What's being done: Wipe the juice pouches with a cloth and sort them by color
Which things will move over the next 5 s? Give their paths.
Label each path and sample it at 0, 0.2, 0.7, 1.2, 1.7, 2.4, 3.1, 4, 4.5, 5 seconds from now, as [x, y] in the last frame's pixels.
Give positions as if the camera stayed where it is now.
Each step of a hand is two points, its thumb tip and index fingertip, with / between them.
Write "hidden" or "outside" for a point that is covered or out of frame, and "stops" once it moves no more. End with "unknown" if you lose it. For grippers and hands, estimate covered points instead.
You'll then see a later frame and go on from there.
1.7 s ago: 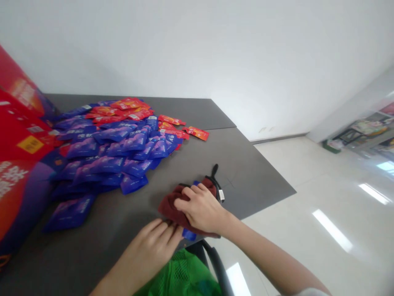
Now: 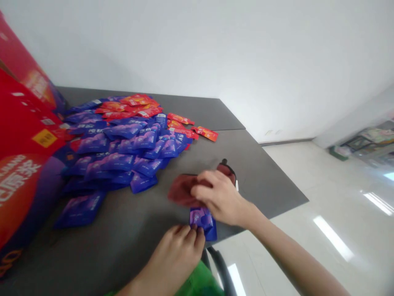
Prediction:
dark red cloth: [194, 188] [192, 203] [189, 220] [224, 157] [205, 212] [199, 201] [227, 171] [226, 173] [227, 174] [230, 173]
blue juice pouch: [202, 219] [206, 230] [198, 192] [196, 201] [205, 179] [200, 192] [122, 140] stops
left hand: [191, 242]/[200, 233] [192, 243]/[200, 235] [188, 242]/[198, 238] [182, 213]/[176, 205] [177, 224]/[191, 223] [201, 231]/[205, 230] [124, 153]/[115, 156] [111, 101]/[107, 94] [117, 104]/[113, 98] [130, 75]/[124, 80]
right hand: [196, 195]/[191, 196] [190, 214]/[185, 212] [196, 211]/[189, 211] [231, 147]/[226, 146] [214, 201]/[203, 199] [198, 201]/[193, 202] [226, 160]/[221, 159] [227, 163]/[222, 161] [227, 167]/[219, 164] [228, 165]/[221, 162]

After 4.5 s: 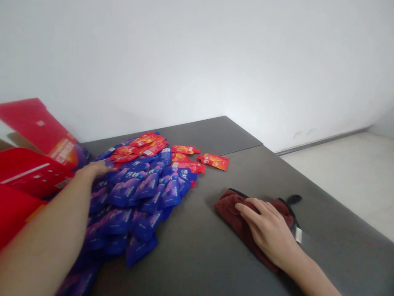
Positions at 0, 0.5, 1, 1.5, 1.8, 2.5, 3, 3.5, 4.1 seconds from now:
dark red cloth: [249, 226] [253, 224] [270, 213] [224, 284] [211, 288] [199, 279] outside [210, 263] [243, 211]
blue juice pouch: hidden [122, 140] [209, 279] [203, 276] [202, 245] [210, 280] [205, 243] outside outside
left hand: [122, 152]/[119, 148] [119, 131]/[121, 133] [181, 285]/[203, 289] outside/[216, 292] outside outside outside outside outside
right hand: [247, 214]/[235, 209] [247, 211]/[238, 205] [288, 199]/[277, 190] [231, 263]/[215, 247] [203, 285]/[199, 286] outside outside [204, 258]/[204, 254] [236, 198]/[236, 194]

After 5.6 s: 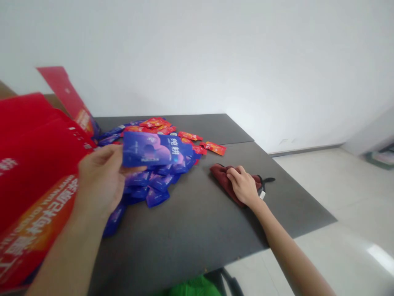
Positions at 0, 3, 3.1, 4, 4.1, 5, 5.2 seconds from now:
dark red cloth: [233, 183] [241, 180] [245, 179] [203, 226] [216, 195] [188, 237] [194, 205]
blue juice pouch: [157, 150] [152, 162] stops
blue juice pouch: hidden [194, 161] [198, 207] [195, 252] [199, 231] [197, 211] [200, 234]
left hand: [126, 145]/[131, 152] [182, 177]/[192, 167] [183, 218]/[195, 205] [172, 272]/[193, 258] [185, 268]/[198, 257] [190, 265]/[200, 263] [194, 263]/[206, 252]
right hand: [228, 173]/[227, 175] [240, 172]/[238, 169] [246, 170]/[244, 167] [198, 216]/[193, 216] [209, 190]/[207, 190] [195, 241]/[192, 241] [194, 207]/[190, 206]

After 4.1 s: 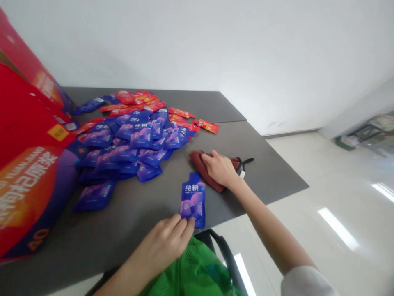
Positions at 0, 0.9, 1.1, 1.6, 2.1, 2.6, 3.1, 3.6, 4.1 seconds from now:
dark red cloth: [211, 169] [184, 206] [189, 180] [195, 178] [228, 159] [192, 195] [194, 180] [223, 161] [222, 160]
blue juice pouch: [193, 201] [191, 185] [195, 204] [196, 201] [199, 207] [200, 195] [198, 198] [175, 141] [147, 136]
left hand: [181, 231]/[193, 222] [186, 229]/[195, 227] [190, 227]/[200, 218] [193, 219]/[205, 213] [171, 213]/[166, 195] [181, 222]/[193, 215] [194, 216]/[202, 210] [140, 135]/[144, 136] [127, 141]/[117, 145]
right hand: [204, 165]/[201, 165] [191, 208]/[188, 209] [188, 181]/[184, 181] [194, 184]/[190, 183] [226, 154]/[226, 155] [197, 198]/[194, 198] [196, 182]/[196, 183] [221, 151]/[221, 153] [221, 153]/[220, 155]

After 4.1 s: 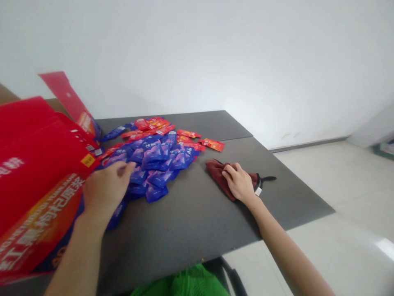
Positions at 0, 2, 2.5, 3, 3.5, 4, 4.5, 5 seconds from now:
dark red cloth: [227, 178] hidden [230, 175] [230, 174] [245, 179] [242, 181] [194, 208] [186, 209]
blue juice pouch: hidden hidden [119, 131] [136, 109] [223, 138] [189, 207] [187, 219] [192, 192]
left hand: [137, 164]/[130, 167] [143, 119]/[140, 119] [138, 114]/[135, 112] [145, 97]/[131, 104] [193, 112]/[189, 125] [174, 217]/[167, 227] [182, 226]/[185, 219] [179, 238]/[189, 233]

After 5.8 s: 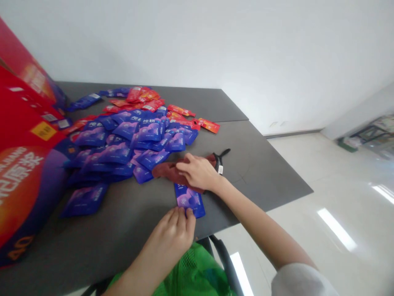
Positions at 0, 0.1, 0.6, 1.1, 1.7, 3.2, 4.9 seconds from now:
dark red cloth: [185, 173] [185, 164] [179, 187] [190, 166] [212, 157] [200, 164] [246, 150]
blue juice pouch: [189, 198] [189, 196] [195, 215] [192, 203] [195, 195] [203, 201] [145, 137]
left hand: [179, 224]/[188, 213] [177, 224]/[188, 213] [176, 229]/[188, 217] [179, 233]/[191, 217] [181, 205]/[179, 204] [195, 226]/[203, 221] [124, 157]/[142, 150]
right hand: [179, 172]/[177, 171] [183, 162]/[181, 161] [171, 203]/[161, 187] [182, 164]/[184, 167] [216, 147]/[216, 152] [199, 158]/[199, 158] [261, 148]/[259, 152]

